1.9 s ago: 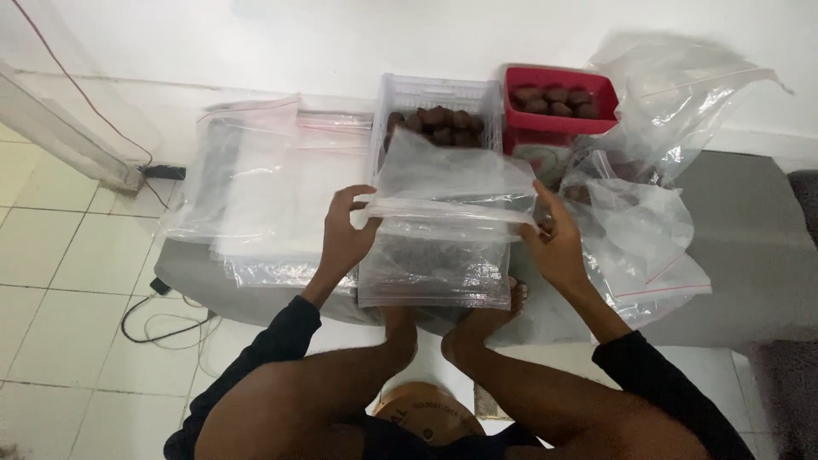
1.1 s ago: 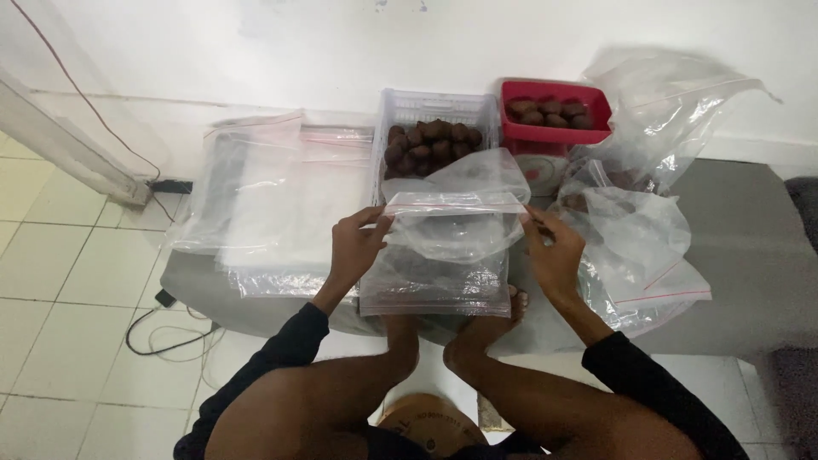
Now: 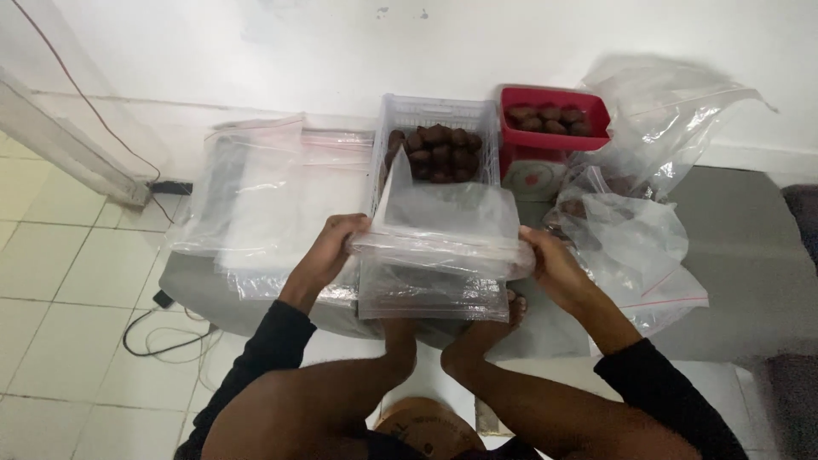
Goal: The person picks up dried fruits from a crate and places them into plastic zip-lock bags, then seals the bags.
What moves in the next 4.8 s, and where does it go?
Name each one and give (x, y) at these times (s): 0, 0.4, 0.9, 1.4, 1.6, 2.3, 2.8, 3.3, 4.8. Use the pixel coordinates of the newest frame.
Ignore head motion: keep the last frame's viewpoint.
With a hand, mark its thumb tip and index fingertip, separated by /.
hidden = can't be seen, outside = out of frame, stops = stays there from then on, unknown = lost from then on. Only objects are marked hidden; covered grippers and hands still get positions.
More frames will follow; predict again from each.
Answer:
clear zip-lock bag: (444, 227) (446, 231) (440, 231) (445, 222) (437, 228) (435, 229) (441, 233) (435, 258) (440, 262)
left hand: (371, 220)/(368, 235) (377, 236)/(375, 238) (391, 291)/(386, 247) (392, 271)/(368, 198) (383, 269)/(363, 212) (373, 267)/(368, 249) (377, 259)/(376, 249) (368, 266)/(374, 260) (394, 318)/(385, 268)
right hand: (518, 232)/(502, 244) (508, 252)/(507, 232) (507, 265)/(502, 228) (496, 288)/(510, 226) (487, 293)/(498, 226) (509, 264)/(509, 245) (511, 267)/(515, 250) (508, 272)/(501, 264) (506, 297)/(501, 260)

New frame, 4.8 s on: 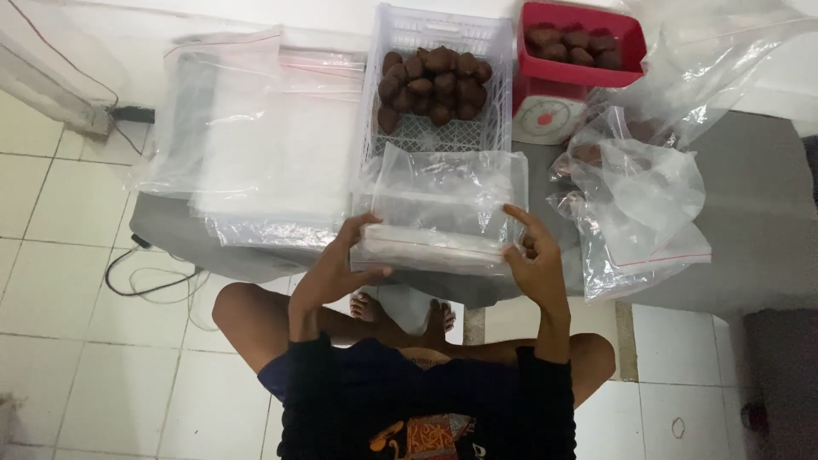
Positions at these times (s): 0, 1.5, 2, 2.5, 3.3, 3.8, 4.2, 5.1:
clear zip-lock bag: (444, 212) (440, 187) (442, 191) (444, 211) (448, 240) (437, 232) (441, 228) (447, 226)
left hand: (390, 273)/(381, 219) (366, 221)/(351, 188) (371, 214)/(361, 199) (380, 220)/(381, 207) (366, 237)/(380, 231) (359, 235)/(367, 247) (366, 231)/(358, 219) (399, 252)/(361, 185)
right hand: (511, 251)/(510, 212) (515, 228)/(537, 219) (519, 225)/(527, 212) (510, 232)/(514, 221) (529, 249)/(510, 248) (517, 249)/(519, 266) (512, 259)/(515, 224) (499, 277)/(529, 206)

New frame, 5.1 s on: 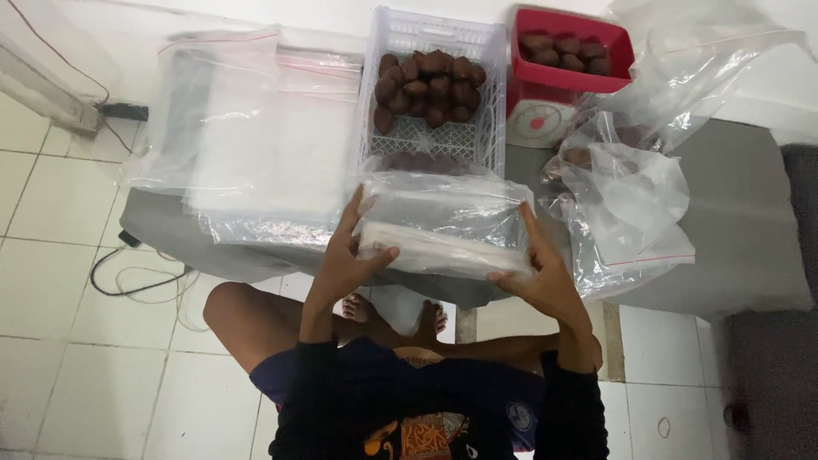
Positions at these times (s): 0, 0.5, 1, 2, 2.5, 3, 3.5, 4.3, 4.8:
clear zip-lock bag: (445, 225) (451, 215) (461, 209) (451, 134) (451, 142) (449, 140) (448, 140) (455, 140) (459, 138)
brown fruit: (546, 57) (546, 57) (546, 57) (546, 57) (547, 59) (548, 60) (545, 19) (413, 146) (411, 145)
left hand: (398, 250)/(360, 183) (391, 232)/(388, 195) (395, 230)/(416, 213) (406, 152)/(404, 111) (404, 157)/(410, 126) (406, 159)/(408, 128) (402, 162)/(408, 126) (408, 163)/(405, 123) (407, 167)/(412, 126)
right hand: (495, 276)/(524, 207) (513, 250)/(531, 192) (541, 195)/(566, 171) (522, 121)/(510, 111) (547, 61)/(559, 50) (528, 61)/(569, 36) (522, 39)/(557, 18) (404, 159)/(417, 144) (392, 156)/(400, 136)

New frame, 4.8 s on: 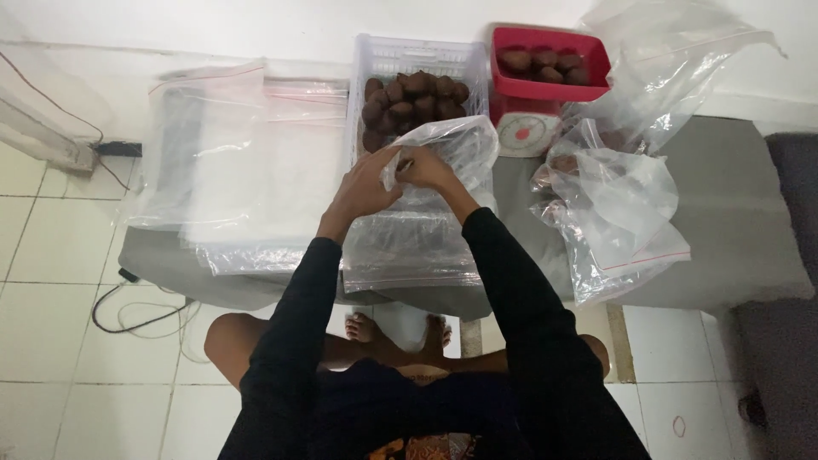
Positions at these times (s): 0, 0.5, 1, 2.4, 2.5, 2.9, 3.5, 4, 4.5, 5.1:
brown fruit: (514, 60) (514, 60) (514, 60) (412, 161) (412, 161) (409, 165) stops
brown fruit: (544, 59) (544, 59) (544, 59) (544, 59) (544, 59) (544, 59) (544, 59) (544, 59) (547, 61) (579, 19)
right hand: (385, 176)/(393, 156) (401, 173)/(401, 173) (524, 60)/(525, 56) (414, 174)/(414, 156) (413, 174)/(411, 151) (411, 178)/(413, 159) (423, 154)/(427, 152) (542, 68)/(573, 63) (541, 71)/(565, 67) (601, 21)/(584, 24)

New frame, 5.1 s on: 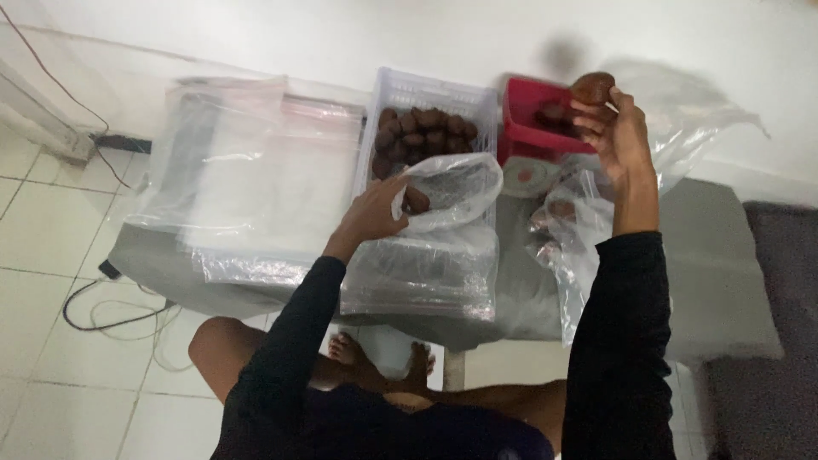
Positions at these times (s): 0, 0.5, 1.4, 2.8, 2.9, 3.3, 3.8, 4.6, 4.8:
clear zip-lock bag: (447, 192) (450, 191) (446, 188) (442, 175) stops
brown fruit: (415, 201) (420, 200) (416, 200) hidden hidden (411, 184) stops
brown fruit: (592, 89) (455, 190) (438, 195) (432, 184) stops
brown fruit: (551, 112) (551, 112) (551, 112) (551, 112) (551, 112) (551, 112) (553, 104) (452, 148) (440, 165)
left hand: (406, 217)/(411, 176) (407, 219)/(412, 176) (411, 219)/(414, 175) (401, 185)/(411, 155) (401, 185)/(411, 155) (392, 194)/(405, 165) (404, 190)/(407, 164) (406, 198)/(409, 160) (407, 198)/(409, 160)
right hand: (609, 92)/(593, 92) (441, 196)/(445, 177) (440, 195)/(436, 191) (427, 188)/(440, 194) (431, 187)/(442, 190) (466, 131)/(471, 132) (540, 118)/(558, 100) (434, 170)/(447, 154) (440, 182)/(444, 164)

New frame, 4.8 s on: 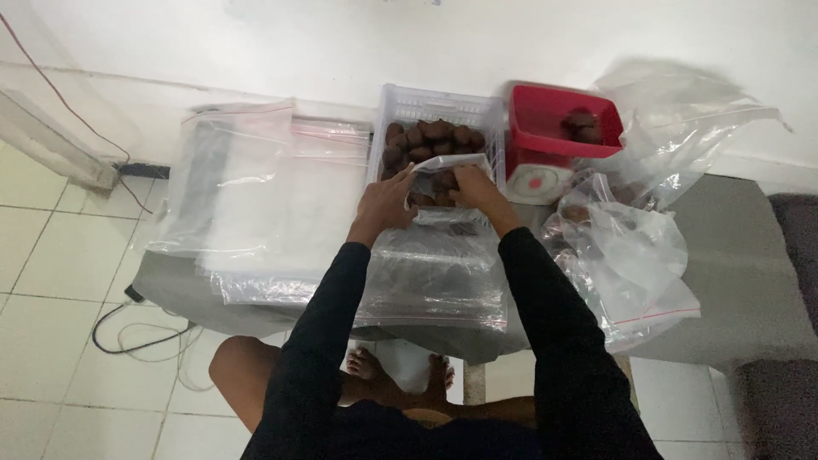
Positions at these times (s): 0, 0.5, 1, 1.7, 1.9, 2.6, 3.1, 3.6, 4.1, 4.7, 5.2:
brown fruit: (446, 181) (451, 187) (449, 187) (459, 193) (458, 192) (456, 191) (455, 193) hidden hidden hidden hidden
brown fruit: (589, 134) (589, 134) (589, 134) (595, 130) (596, 129) (590, 128) (465, 161) (462, 170) (459, 184) (457, 189) hidden
left hand: (416, 211)/(417, 173) (412, 207)/(414, 171) (416, 205)/(411, 173) (415, 209)/(415, 177) (417, 209)/(416, 175) (415, 211)/(413, 176) (417, 211)/(414, 176) (405, 204)/(408, 168) (408, 204)/(408, 168) (409, 203)/(410, 166) (403, 197)/(412, 165)
right hand: (449, 193)/(452, 174) (458, 192)/(461, 190) (458, 190)/(461, 191) (581, 110)/(592, 104) (586, 125)/(611, 117) (582, 117)/(611, 114) (454, 169)/(466, 156) (462, 182)/(460, 159) (461, 193)/(461, 171) (464, 193)/(464, 181) (464, 168)/(467, 164)

